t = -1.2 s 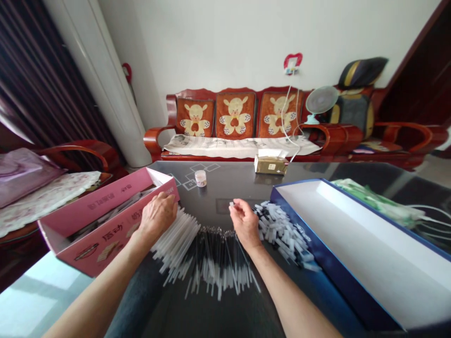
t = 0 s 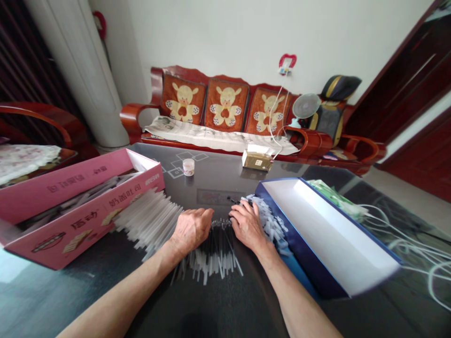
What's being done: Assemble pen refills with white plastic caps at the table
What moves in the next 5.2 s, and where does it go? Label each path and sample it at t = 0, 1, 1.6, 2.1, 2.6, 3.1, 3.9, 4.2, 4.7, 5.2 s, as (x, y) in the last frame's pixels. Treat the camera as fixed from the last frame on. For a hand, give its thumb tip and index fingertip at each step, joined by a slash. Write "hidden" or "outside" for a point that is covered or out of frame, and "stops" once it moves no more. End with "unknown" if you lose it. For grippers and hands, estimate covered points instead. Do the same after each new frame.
translucent white pen barrel: hidden hidden hidden hidden hidden (169, 193) (222, 210) (214, 207) hidden hidden
black ink pen refill: (235, 255) (235, 255) (235, 255) (235, 255) (235, 255) (235, 255) (235, 255) (235, 255) (241, 253) (247, 209)
left hand: (208, 216)/(210, 214) (211, 219)/(213, 217) (162, 186)/(162, 188) (151, 201)/(147, 205) (150, 202)/(147, 205) (167, 194)/(166, 194) (219, 212)/(219, 204) stops
right hand: (234, 216)/(229, 215) (231, 220)/(223, 214) (237, 221)/(229, 217) (238, 220)/(230, 219) (238, 220)/(231, 219) (238, 221)/(231, 218) (238, 214)/(236, 212) (234, 220)/(233, 222) (230, 236)/(230, 242) (245, 210)/(242, 202)

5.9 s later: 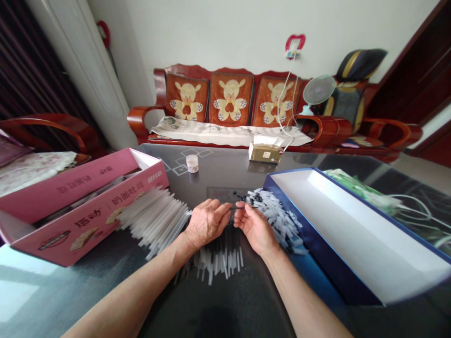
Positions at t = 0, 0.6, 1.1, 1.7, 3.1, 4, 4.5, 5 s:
small black pen tip: hidden hidden hidden (255, 199) (229, 199) stops
left hand: (229, 213)/(230, 207) (227, 212)/(224, 214) (228, 212)/(227, 209) (224, 212)/(232, 202) (223, 209)/(225, 205) stops
right hand: (247, 206)/(239, 206) (256, 202)/(250, 199) (256, 202)/(255, 201) (259, 203)/(254, 199) (231, 203)/(231, 199) (228, 205)/(227, 200) (227, 205)/(226, 200) (230, 205)/(228, 205)

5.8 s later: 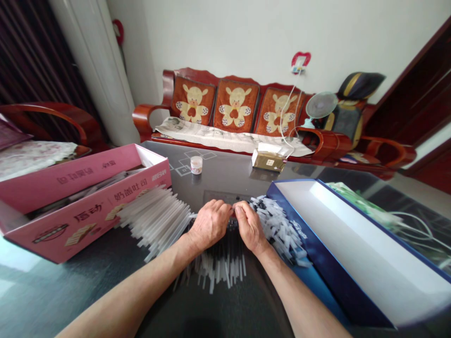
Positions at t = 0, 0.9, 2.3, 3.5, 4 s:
translucent white pen barrel: (214, 212) (213, 211) (217, 201) (217, 203) (216, 189)
left hand: (231, 212)/(229, 215) (230, 212)/(230, 212) (233, 207)/(234, 207) (235, 208)/(234, 206) (216, 181)/(217, 182)
right hand: (239, 208)/(234, 213) (238, 209)/(235, 211) (240, 206)/(236, 206) (242, 204)/(238, 213) (231, 207)/(224, 214)

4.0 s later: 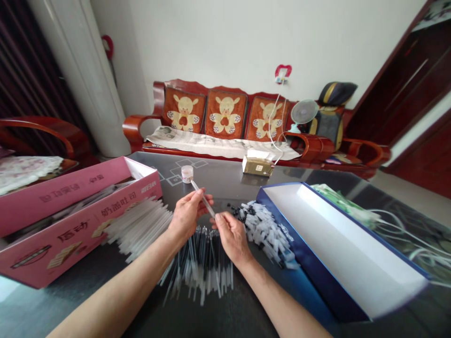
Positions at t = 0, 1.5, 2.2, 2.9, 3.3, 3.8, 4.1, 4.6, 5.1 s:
translucent white pen barrel: (204, 199) (211, 218) (217, 221) (217, 224) (218, 224) (219, 225) (219, 225) (220, 227) (225, 222)
left hand: (204, 191)/(206, 191) (219, 215)/(221, 215) (226, 220)/(230, 221) (224, 223)/(224, 231) (226, 223)/(222, 232) (227, 224)/(223, 231) (227, 225)/(223, 230) (225, 227)/(223, 231) (231, 221)/(228, 230)
right hand: (218, 215)/(213, 223) (242, 225)/(244, 229) (240, 217)/(241, 214) (236, 219)/(237, 216) (235, 220)/(234, 214) (234, 220)/(235, 216) (234, 220)/(235, 216) (234, 221)/(235, 218) (243, 214)/(237, 211)

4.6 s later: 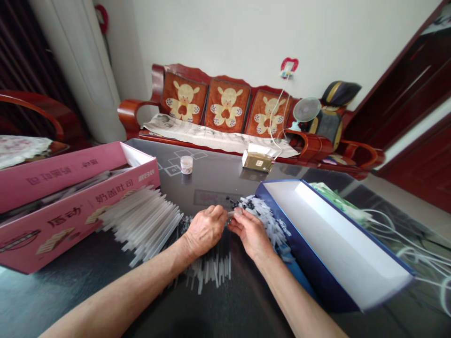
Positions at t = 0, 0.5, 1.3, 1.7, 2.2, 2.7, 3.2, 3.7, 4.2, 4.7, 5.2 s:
black ink pen refill: hidden hidden hidden hidden hidden hidden hidden (230, 255) (230, 255) (230, 246) (229, 237)
left hand: (224, 219)/(222, 223) (232, 214)/(228, 223) (228, 216)/(224, 219) (227, 219)/(230, 209) (217, 201)/(225, 187) (216, 203)/(222, 194) (207, 196)/(211, 190) (183, 184)/(188, 183) (175, 226)/(172, 225) (175, 224)/(172, 224) (176, 220)/(171, 223)
right hand: (235, 213)/(235, 211) (245, 207)/(238, 204) (241, 211)/(240, 199) (234, 220)/(227, 219) (297, 209)/(292, 210) (282, 199)/(277, 199) (231, 232)/(229, 235) (234, 216)/(233, 219) (235, 218)/(232, 218) (216, 230)/(217, 235) (211, 234)/(214, 240)

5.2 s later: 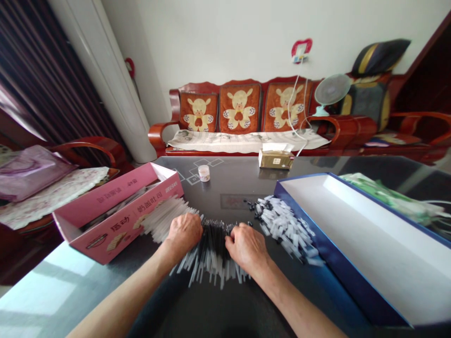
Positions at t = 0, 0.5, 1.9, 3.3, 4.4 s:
translucent white pen barrel: hidden (220, 209) (227, 209) (219, 217) (218, 218)
black ink pen refill: (245, 238) (243, 229) (263, 217) (250, 210) (242, 214)
left hand: (197, 224)/(195, 227) (218, 211)/(223, 209) (232, 212)/(236, 206) (235, 214)/(238, 214) (237, 215)/(237, 219)
right hand: (230, 236)/(234, 242) (240, 211)/(240, 210) (249, 207)/(251, 202) (261, 200)/(259, 198) (254, 204)/(251, 201)

